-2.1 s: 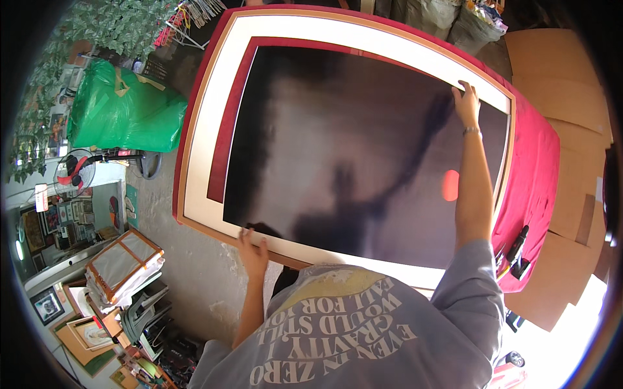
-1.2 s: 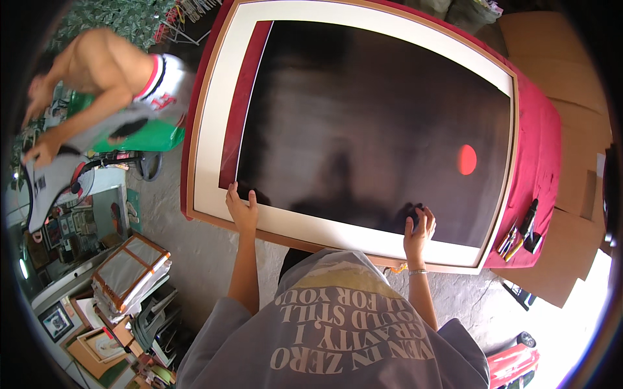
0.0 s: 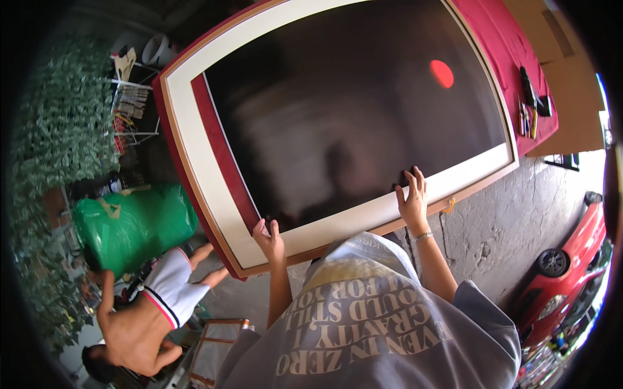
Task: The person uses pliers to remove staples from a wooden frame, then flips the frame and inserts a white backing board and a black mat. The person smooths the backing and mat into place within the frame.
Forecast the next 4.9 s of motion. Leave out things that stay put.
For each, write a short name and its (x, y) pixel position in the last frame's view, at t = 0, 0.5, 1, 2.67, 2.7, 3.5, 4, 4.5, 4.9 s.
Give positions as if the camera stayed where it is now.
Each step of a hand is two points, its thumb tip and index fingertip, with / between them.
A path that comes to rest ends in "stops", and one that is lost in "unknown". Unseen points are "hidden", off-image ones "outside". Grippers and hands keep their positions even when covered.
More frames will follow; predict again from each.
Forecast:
left hand: (273, 221)/(262, 220) (258, 218)/(254, 218) (261, 214)/(258, 217) (258, 211)/(255, 212) (259, 211)/(254, 211) (266, 216)/(249, 219) (271, 223)/(247, 224) (276, 226)/(249, 230) (279, 228)/(252, 234)
right hand: (399, 187)/(407, 172) (396, 190)/(404, 174) (404, 183)/(409, 175) (465, 161)/(464, 162) (474, 155)/(474, 157) (487, 134)/(501, 132) (482, 140)/(500, 137) (481, 150)/(499, 146) (483, 150)/(500, 145)

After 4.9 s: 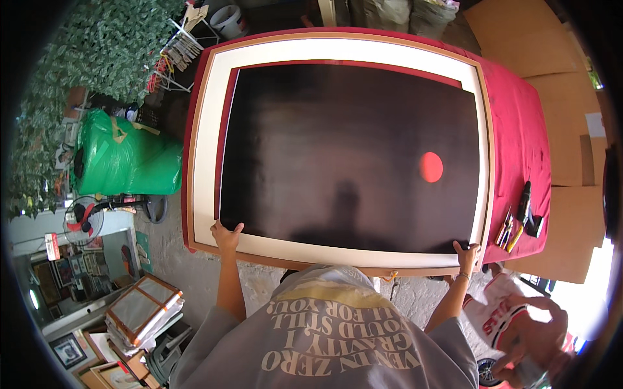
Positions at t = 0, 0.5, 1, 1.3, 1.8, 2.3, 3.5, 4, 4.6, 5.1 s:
large glossy black print with a red circle: (352, 156) (349, 154) (347, 154) (348, 153) (354, 153) (351, 152) (355, 153) (362, 150) (366, 153) (360, 158)
left hand: (242, 225)/(218, 218) (243, 225)/(220, 218) (238, 223)/(219, 219) (237, 224)/(219, 218) (259, 229)/(243, 222) (273, 238)/(275, 241) (299, 225)/(301, 230) (293, 222)/(295, 219) (305, 227)/(311, 227) (328, 233)/(336, 237)
right hand: (453, 244)/(473, 245) (454, 243)/(473, 246) (455, 242)/(473, 244) (468, 236)/(472, 245) (458, 249)/(444, 235) (427, 236)/(420, 232) (403, 296)/(398, 296) (425, 254)/(418, 251) (393, 306)/(389, 310) (344, 321)/(342, 318)

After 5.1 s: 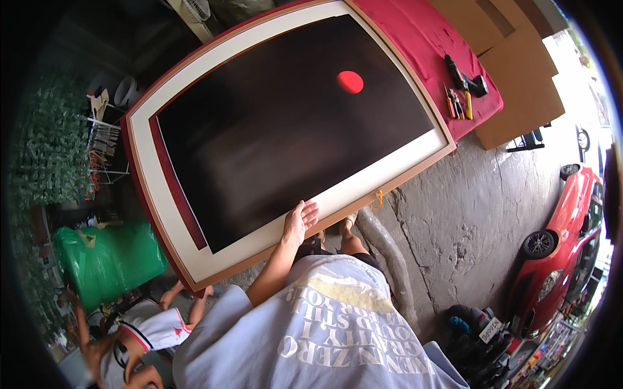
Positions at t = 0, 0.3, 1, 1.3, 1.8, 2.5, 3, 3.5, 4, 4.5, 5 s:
large glossy black print with a red circle: (287, 122) (287, 122) (295, 118) (303, 109) (294, 110) stops
left hand: (301, 200)/(311, 201) (301, 200)/(311, 201) (303, 196)/(312, 197) (294, 193)/(301, 195) (293, 191)/(300, 190) (388, 243)/(391, 237) (567, 318)/(563, 315) (601, 228)/(596, 231) (594, 216)/(590, 215) (565, 223)/(562, 226) (574, 271)/(572, 264)
right hand: (377, 279)/(374, 278) (378, 276)/(379, 274) (382, 273)/(382, 272) (402, 243)/(400, 247) (434, 191)/(432, 196) (438, 174)/(440, 178) (429, 188)/(428, 188) (491, 185)/(491, 189) (484, 203)/(484, 206) (485, 174)/(484, 177) (460, 193)/(459, 192)

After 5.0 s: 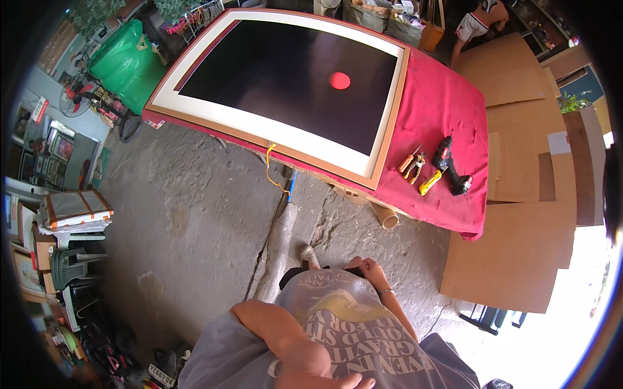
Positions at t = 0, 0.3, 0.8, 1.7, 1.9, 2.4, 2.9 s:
left hand: outside (413, 336)/(418, 325) (363, 203)/(359, 201) (347, 157)/(344, 164) (349, 154)/(344, 163) stops
right hand: (361, 262)/(362, 263) (378, 239)/(376, 243) (396, 140)/(388, 144) (372, 126)/(372, 134) stops

